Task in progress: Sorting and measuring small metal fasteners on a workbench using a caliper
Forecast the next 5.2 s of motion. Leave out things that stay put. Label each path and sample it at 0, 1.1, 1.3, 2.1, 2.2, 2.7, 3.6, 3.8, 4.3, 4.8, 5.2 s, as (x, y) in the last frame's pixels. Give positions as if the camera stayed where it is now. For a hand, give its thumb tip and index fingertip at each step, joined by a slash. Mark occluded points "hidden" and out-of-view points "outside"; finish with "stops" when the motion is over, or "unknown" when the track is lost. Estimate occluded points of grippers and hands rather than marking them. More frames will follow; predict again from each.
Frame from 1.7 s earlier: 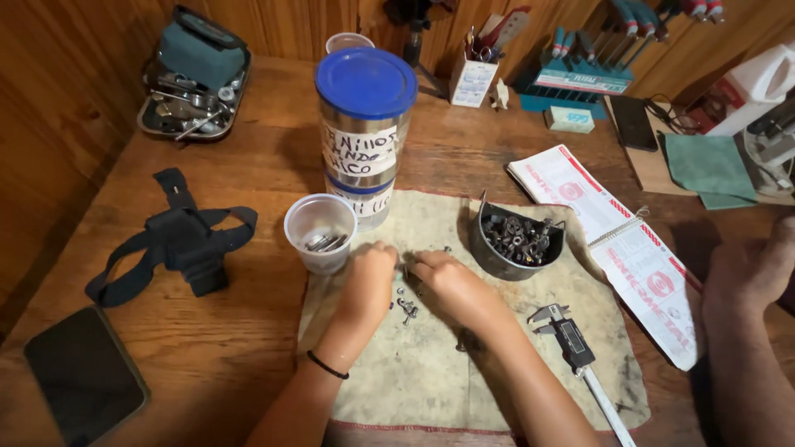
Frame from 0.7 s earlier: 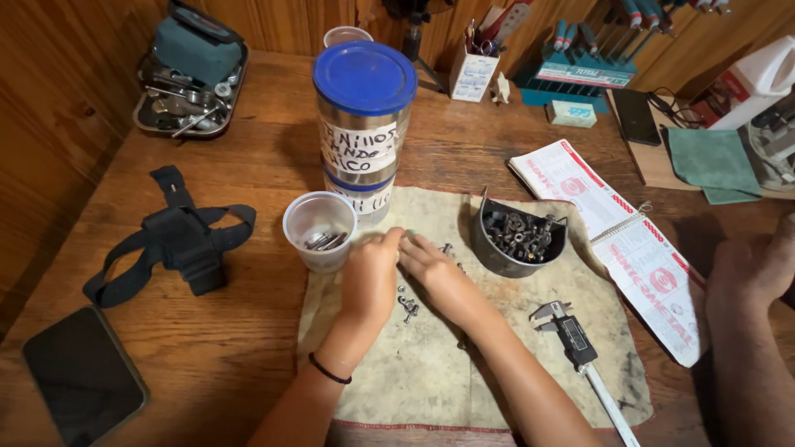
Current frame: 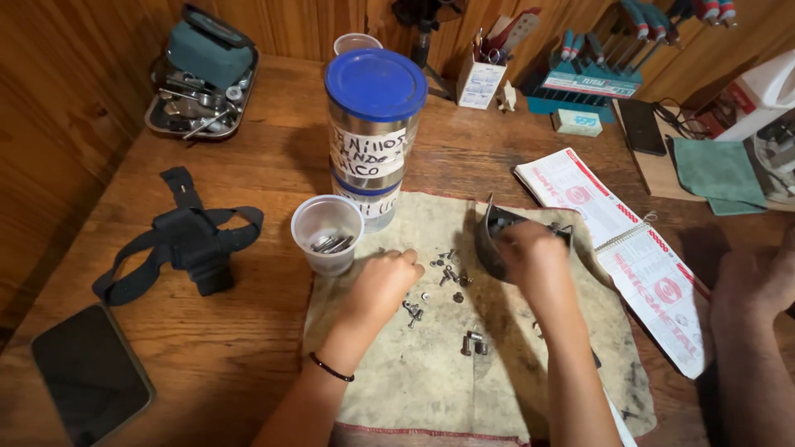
bunch of small screws: (414, 312) hidden hidden (374, 305) (376, 303) (382, 304) (381, 307) (385, 306) (390, 302) (413, 272) (541, 235)
left hand: (404, 271)/(409, 283) (522, 235)/(530, 221) (474, 226)/(475, 232) (386, 317)/(389, 299) (384, 319)/(384, 296) (387, 313)/(384, 297) (389, 319)/(386, 301) (388, 319)/(390, 302) (395, 313)/(395, 304) (419, 282)/(425, 276) (535, 243)/(544, 237)
right hand: (499, 246)/(500, 237) (430, 334)/(428, 319) (528, 271)/(517, 256) (408, 304)/(398, 289) (410, 302)/(404, 295) (554, 235)/(548, 223) (427, 319)/(422, 306) (423, 322)/(418, 318) (541, 231)/(545, 227) (462, 353)/(476, 329) (465, 349)/(466, 341)

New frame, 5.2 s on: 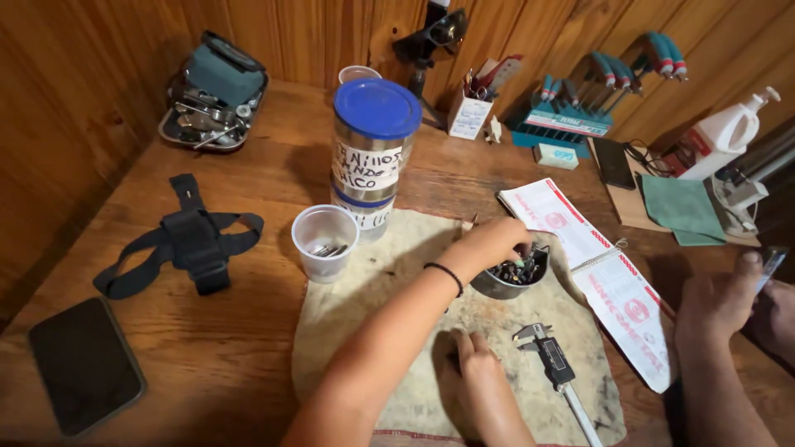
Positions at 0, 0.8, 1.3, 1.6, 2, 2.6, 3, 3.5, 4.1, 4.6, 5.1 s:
bunch of thick short bolts: (457, 353) (483, 259) hidden hidden hidden hidden hidden hidden hidden hidden hidden
bunch of dark nuts and screws: (436, 277) (437, 277) (490, 240) (523, 253) hidden hidden hidden hidden hidden hidden hidden
left hand: (513, 259)/(521, 254) (442, 272)/(437, 259) (489, 249)/(500, 233) (524, 260)/(531, 252) (495, 264)/(500, 254) (385, 279)/(404, 273) (398, 342)/(403, 327) (404, 331)/(405, 327) (419, 353)/(421, 350) (494, 250)/(500, 245) (422, 293)/(438, 283)
right hand: (445, 354)/(446, 348) (463, 286)/(464, 266) (429, 308)/(434, 289) (442, 314)/(447, 303) (507, 281)/(511, 269) (417, 302)/(412, 274) (427, 307)/(425, 297) (491, 258)/(494, 244) (456, 330)/(446, 308) (505, 272)/(504, 260) (443, 311)/(443, 294)

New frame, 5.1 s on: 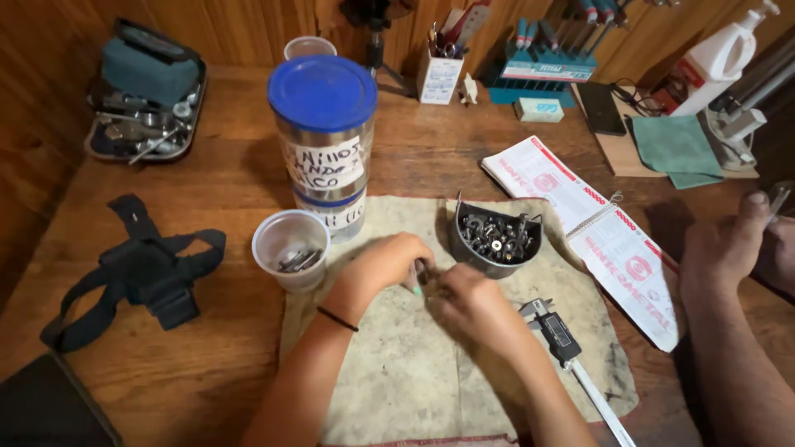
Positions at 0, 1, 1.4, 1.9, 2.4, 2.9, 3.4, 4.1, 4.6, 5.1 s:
left hand: (414, 287)/(429, 273) (412, 288)/(420, 281) (415, 281)/(422, 284) (411, 284)/(413, 283) (409, 277)/(411, 279) (407, 274)/(410, 274) (403, 276)/(408, 280) (441, 256)/(444, 252) (503, 234)/(511, 191) (330, 275)/(227, 236)
right hand: (437, 306)/(435, 288) (449, 304)/(436, 277) (478, 253)/(470, 242) (463, 297)/(451, 274) (456, 273)/(451, 257) (507, 246)/(512, 228) (516, 237)/(522, 224) (530, 237)/(536, 223) (530, 244)/(541, 229) (460, 271)/(462, 257)

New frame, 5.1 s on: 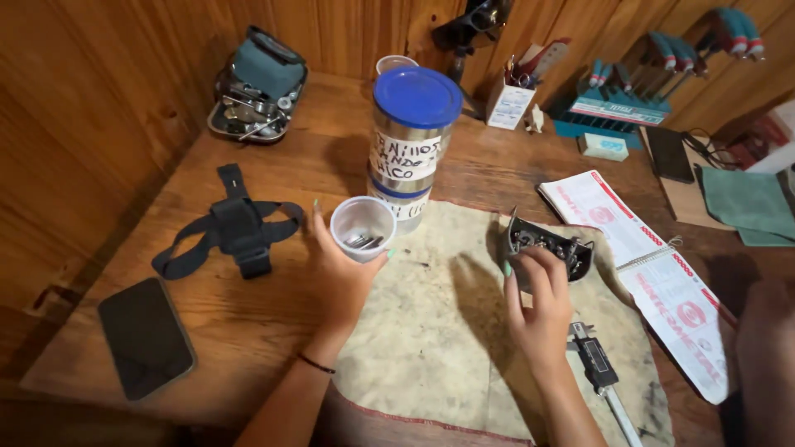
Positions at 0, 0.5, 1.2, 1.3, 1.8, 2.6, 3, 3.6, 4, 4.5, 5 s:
clear plastic cup with bolts: (363, 230) (441, 296) (444, 304) (444, 305) (446, 307) (443, 304) (443, 304) (427, 293) (429, 290) (432, 292) (438, 295)
left hand: (388, 258)/(314, 206) (457, 297)/(418, 254) (455, 300)/(418, 263) (453, 300)/(420, 264) (454, 304)/(419, 267) (456, 300)/(417, 263) (457, 301)/(418, 264) (447, 289)/(399, 255) (447, 288)/(400, 255) (450, 290)/(405, 254) (451, 293)/(412, 256)
right hand: (511, 271)/(515, 257) (499, 298)/(500, 284) (508, 299)/(510, 284) (507, 297)/(508, 281) (501, 296)/(506, 278) (501, 290)/(508, 275) (502, 289)/(507, 275) (511, 287)/(518, 277) (508, 289)/(515, 279) (503, 293)/(508, 283) (512, 297)/(512, 288)

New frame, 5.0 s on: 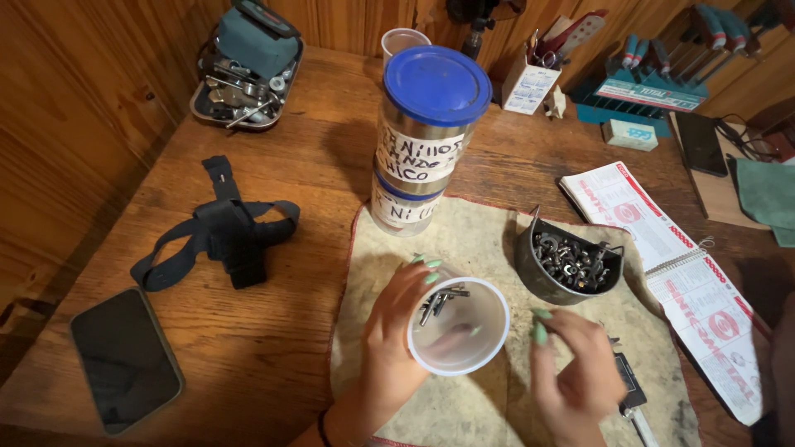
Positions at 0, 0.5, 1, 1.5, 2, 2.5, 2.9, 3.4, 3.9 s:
clear plastic cup with bolts: (456, 323) (463, 322) (461, 308) (454, 301) stops
digital caliper: (631, 387) (631, 387) (631, 387) (631, 387) (631, 387) (627, 386) (648, 389) (646, 398) (571, 363)
steel bolt: hidden hidden hidden (486, 329) (471, 339) (474, 326) (478, 341) (482, 337) (484, 339)
left hand: (473, 324)/(429, 283) (429, 312)/(442, 281) (450, 322)/(441, 272) (482, 365)/(442, 299) (467, 342)/(462, 329) (471, 328)/(469, 322) (476, 340)/(466, 338) (478, 341)/(477, 334) (477, 342)/(475, 341)
right hand: (543, 329)/(544, 320) (439, 311)/(431, 297) (432, 317)/(438, 309) (504, 333)/(494, 323) (563, 362)/(584, 323) (620, 431)/(655, 408) outside outside outside

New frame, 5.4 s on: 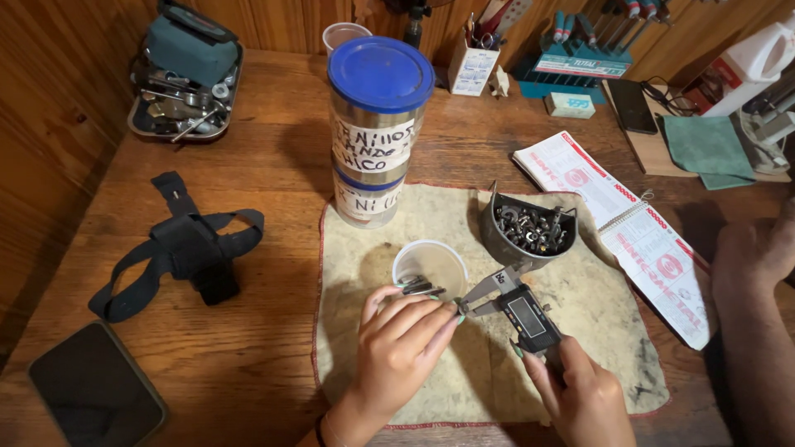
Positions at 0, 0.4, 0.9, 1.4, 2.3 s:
digital caliper: (529, 323) (530, 323) (530, 324) (589, 324) (591, 329)
steel bolt: (461, 308) (462, 307) (461, 308) (432, 291) hidden
left hand: (457, 312)/(452, 315) (457, 313)/(453, 316) (457, 312)/(452, 315) (430, 298)/(427, 281) (430, 289)/(425, 282)
right hand: (529, 362)/(558, 372) (529, 363)/(559, 373) (531, 366)/(554, 365) (575, 363)/(605, 389) (572, 365)/(604, 389)

